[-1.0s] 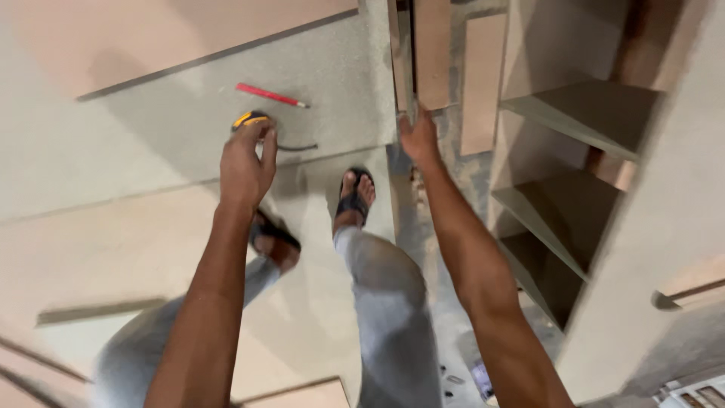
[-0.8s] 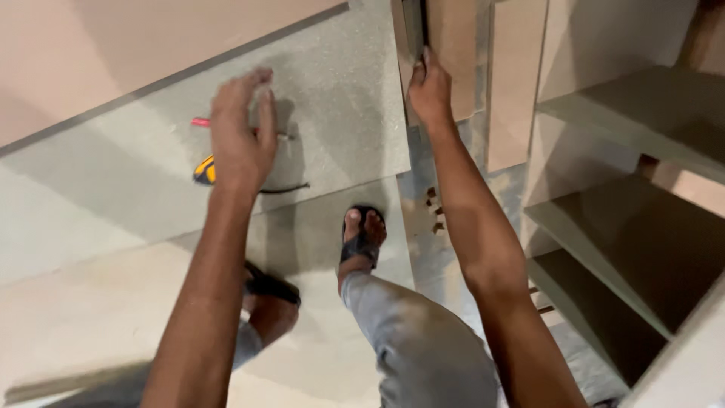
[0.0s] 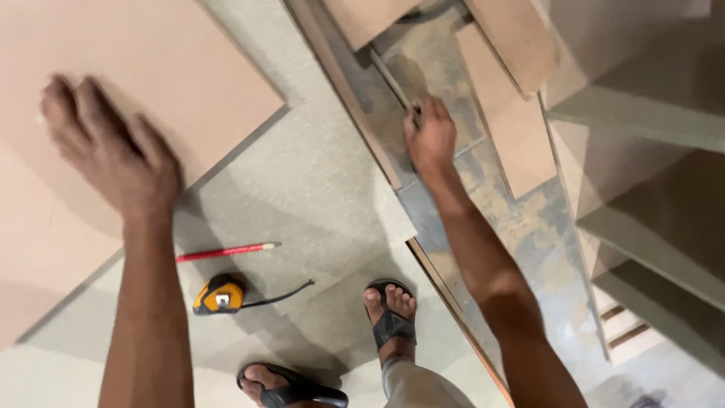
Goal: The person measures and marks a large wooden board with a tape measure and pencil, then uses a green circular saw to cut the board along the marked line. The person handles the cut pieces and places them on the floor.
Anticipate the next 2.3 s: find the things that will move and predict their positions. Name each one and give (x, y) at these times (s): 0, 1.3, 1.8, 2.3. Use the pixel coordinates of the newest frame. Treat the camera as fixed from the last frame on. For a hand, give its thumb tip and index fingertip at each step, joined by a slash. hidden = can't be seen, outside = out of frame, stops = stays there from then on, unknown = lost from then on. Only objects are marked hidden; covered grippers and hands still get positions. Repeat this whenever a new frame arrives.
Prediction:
long grey-faced wooden strip: (343, 91) (326, 24) (329, 105) (228, 154)
thin green-edged wooden offcut: (402, 96) (425, 107) (425, 107) hidden
left hand: (135, 126)/(92, 90) (140, 112)/(90, 75) (52, 121)/(23, 110) (77, 229)/(1, 210)
right hand: (410, 107)/(418, 101) (323, 50)/(318, 38) (358, 139)/(360, 125) (275, 150)/(280, 136)

